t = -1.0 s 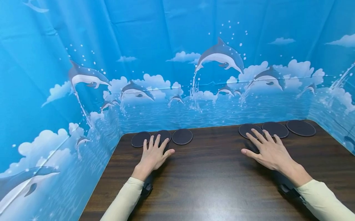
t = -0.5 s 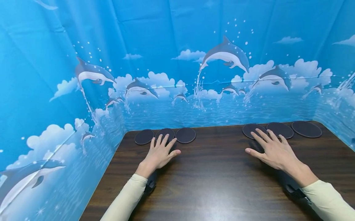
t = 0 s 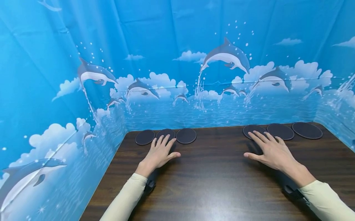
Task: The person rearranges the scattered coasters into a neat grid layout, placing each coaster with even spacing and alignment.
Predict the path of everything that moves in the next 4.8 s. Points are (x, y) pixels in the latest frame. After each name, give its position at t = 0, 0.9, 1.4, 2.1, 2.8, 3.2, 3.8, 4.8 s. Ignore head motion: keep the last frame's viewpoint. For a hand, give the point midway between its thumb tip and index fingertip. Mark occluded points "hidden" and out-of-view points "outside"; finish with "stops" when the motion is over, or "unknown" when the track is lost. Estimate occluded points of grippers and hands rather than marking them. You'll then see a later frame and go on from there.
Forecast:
left hand: (173, 146) (171, 145) (172, 141) (174, 137) stops
right hand: (243, 143) (225, 144) (215, 144) (208, 141) (195, 139) (190, 136) stops

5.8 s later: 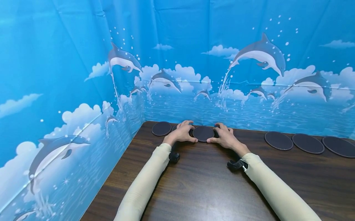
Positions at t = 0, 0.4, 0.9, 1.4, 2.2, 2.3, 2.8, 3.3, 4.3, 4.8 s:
round black coaster: (203, 134) (204, 133) (206, 136) (211, 142) (213, 152) (214, 154) (218, 160) stops
left hand: (192, 134) (193, 135) (195, 137) (198, 143) (199, 154) (200, 156) (202, 161) stops
right hand: (205, 134) (207, 134) (209, 137) (214, 142) (216, 153) (217, 155) (221, 162) (221, 164) stops

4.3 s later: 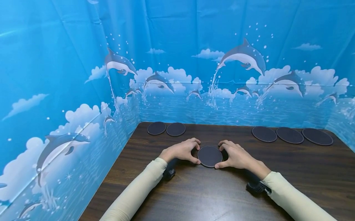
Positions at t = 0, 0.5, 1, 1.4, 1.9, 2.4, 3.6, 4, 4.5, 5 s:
left hand: (195, 156) (196, 156) (196, 157) (194, 153) (191, 151) (183, 146) (168, 132) (170, 128) stops
right hand: (212, 158) (212, 159) (212, 158) (211, 149) (207, 145) (206, 142) (190, 137) unknown

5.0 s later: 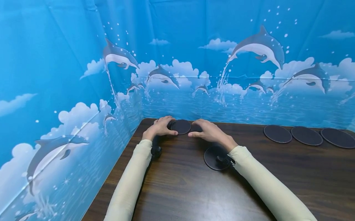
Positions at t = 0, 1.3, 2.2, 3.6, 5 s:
round black coaster: (181, 127) (181, 127) (181, 128) (186, 121) (210, 125)
left hand: (172, 126) (171, 127) (172, 129) (176, 120) (198, 126)
right hand: (186, 129) (185, 128) (185, 129) (190, 123) (214, 124)

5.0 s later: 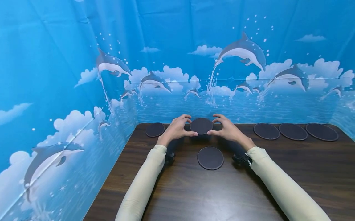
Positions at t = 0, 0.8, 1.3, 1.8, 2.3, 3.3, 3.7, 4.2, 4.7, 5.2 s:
round black coaster: (201, 126) (213, 131) (221, 134) (228, 141) (233, 150) (237, 156) stops
left hand: (190, 128) (200, 132) (207, 137) (214, 144) (218, 153) (221, 157) (220, 158) (220, 159) (220, 158) (217, 152)
right hand: (205, 125) (218, 129) (226, 132) (234, 140) (239, 152) (243, 159) (243, 161) (243, 161) (239, 156) (236, 149)

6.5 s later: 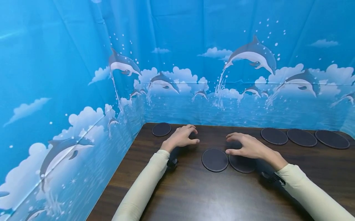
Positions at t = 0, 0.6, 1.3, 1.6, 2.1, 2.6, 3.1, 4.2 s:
left hand: (194, 137) (181, 129) (169, 128) (166, 128) (165, 127) (163, 128) (159, 129) (154, 131)
right hand: (222, 145) (217, 140) (208, 130) (202, 128) (195, 129) (191, 128) (190, 129) (172, 133)

